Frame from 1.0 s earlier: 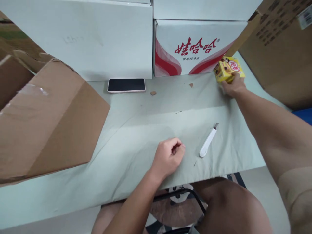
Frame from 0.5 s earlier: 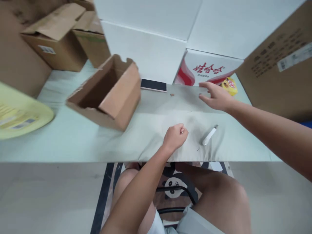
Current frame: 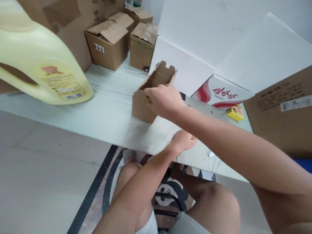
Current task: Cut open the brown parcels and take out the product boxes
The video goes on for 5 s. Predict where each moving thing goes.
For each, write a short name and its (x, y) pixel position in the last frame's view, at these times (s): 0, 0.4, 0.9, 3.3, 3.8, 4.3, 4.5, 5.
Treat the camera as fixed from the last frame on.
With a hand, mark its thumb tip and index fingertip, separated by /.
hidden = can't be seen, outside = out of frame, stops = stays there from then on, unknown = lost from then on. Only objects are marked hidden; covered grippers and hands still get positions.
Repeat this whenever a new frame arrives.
open empty brown parcel: (152, 94) (236, 111) hidden (247, 109) stops
brown parcel with long tape seam: (107, 45) (107, 45) (107, 45) (178, 116) (190, 133) (176, 131) (173, 129) (179, 126)
white utility knife: (211, 153) (211, 153) (211, 153) (211, 153) (211, 153) (211, 153) (211, 153) (218, 150)
left hand: (195, 138)/(195, 141) (191, 148)/(188, 150) (195, 147)/(193, 145) (152, 118)/(148, 113) (193, 127)/(191, 116) (198, 141)/(187, 127) (200, 146)/(187, 131) (207, 153)/(189, 135)
right hand: (153, 101)/(150, 101) (266, 123)/(260, 120) unknown

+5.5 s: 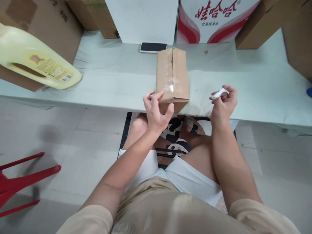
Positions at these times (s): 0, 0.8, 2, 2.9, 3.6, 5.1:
brown parcel with long tape seam: (173, 78) (173, 88) (174, 89) (171, 89) (167, 87) (172, 95)
white utility knife: (219, 94) (217, 95) (201, 106) (236, 97) (197, 82) (197, 82)
white Super Meal chocolate box: hidden hidden hidden hidden (165, 81) (184, 100)
left hand: (174, 104)/(162, 93) (187, 58)/(177, 64) (185, 61)/(181, 63) (185, 56)/(180, 61) (150, 71)/(149, 70) (167, 101)/(172, 95)
right hand: (214, 94)/(222, 89) (203, 83)/(199, 90) (190, 99)/(185, 102) (217, 84)/(213, 83) (198, 94)/(202, 86) (213, 96)/(205, 104)

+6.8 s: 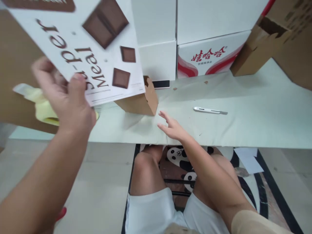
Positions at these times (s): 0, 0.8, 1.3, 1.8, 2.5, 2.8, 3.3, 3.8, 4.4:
brown parcel with long tape seam: (139, 99) (139, 99) (139, 99) (139, 99) (139, 99) (139, 99) (139, 99) (139, 99) (124, 85)
white Super Meal chocolate box: (85, 45) (185, 78) (198, 84) (231, 80) (267, 75) (259, 68) (245, 57) (236, 60) (236, 60)
left hand: (80, 78)/(56, 62) (173, 91)/(168, 83) (177, 96)/(176, 93) (179, 120)/(178, 114) stops
right hand: (157, 124)/(158, 110) (191, 95)/(199, 80) (207, 95)/(215, 84) unknown

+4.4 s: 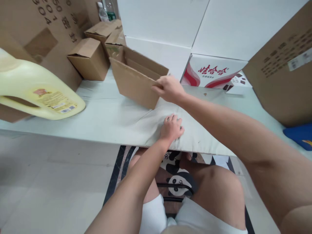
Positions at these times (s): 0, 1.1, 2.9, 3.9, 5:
brown parcel with long tape seam: (138, 78) (252, 70) stops
brown parcel with short tape strips: (89, 59) (89, 59) (97, 57) (185, 117) (194, 116)
left hand: (182, 127)/(181, 122) (180, 126)/(179, 121) (100, 66)/(87, 57) (158, 110)/(153, 105) (164, 112)/(155, 104)
right hand: (154, 87)/(161, 92) (238, 82)/(251, 68) (181, 138)/(180, 129) (184, 135)/(184, 131) (187, 131)/(185, 133)

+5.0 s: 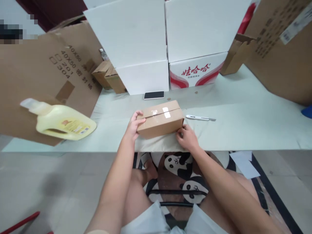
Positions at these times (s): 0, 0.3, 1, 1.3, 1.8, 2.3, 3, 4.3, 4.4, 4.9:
white utility knife: (200, 118) (196, 118) (225, 110) (206, 116) (200, 115) (217, 116) (205, 121) (245, 118) (225, 115) (205, 113)
brown parcel with short tape strips: (160, 119) (161, 119) (168, 124) (171, 124) stops
left hand: (145, 120)/(140, 114) (146, 121)/(140, 116) (152, 122)/(146, 121) (154, 122)/(148, 121) (152, 126)/(149, 120) (150, 126)/(147, 115) (153, 125)/(149, 115) (150, 122)/(145, 113) (148, 119)/(143, 114) (146, 116)/(147, 121)
right hand: (178, 131)/(178, 133) (197, 120)/(196, 111) (210, 111)/(219, 109) (193, 114)/(203, 114) (190, 116)/(199, 115) (205, 112)/(215, 113) (192, 119)/(198, 120) (226, 111)/(223, 112) (217, 116)/(213, 115) (202, 119)/(194, 118)

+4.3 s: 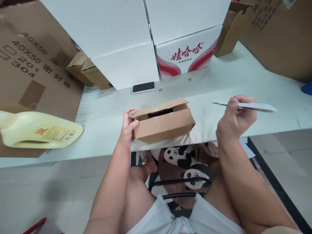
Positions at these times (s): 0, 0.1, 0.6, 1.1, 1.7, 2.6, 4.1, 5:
white utility knife: (246, 106) (223, 104) (201, 103) (185, 103) (185, 103) (185, 103) hidden hidden
brown parcel with short tape strips: (163, 122) (163, 121) (164, 122) (165, 125) (165, 125) (167, 121) (117, 104) (117, 104)
white lint remover box: hidden hidden hidden (163, 128) (174, 130) (177, 122) (178, 115) (172, 93)
left hand: (139, 121)/(133, 111) (135, 119)/(131, 112) (132, 115)/(136, 120) (133, 128)/(144, 132) (166, 131)/(150, 140) (175, 115)/(165, 116) (168, 98)/(160, 73) (168, 104)/(160, 98)
right hand: (225, 100)/(222, 102) (214, 106)/(210, 105) (198, 112)/(188, 112) (194, 122)/(173, 128) (193, 136)/(193, 143) (190, 130)/(192, 140) (202, 116)/(178, 108) (171, 104)/(174, 98)

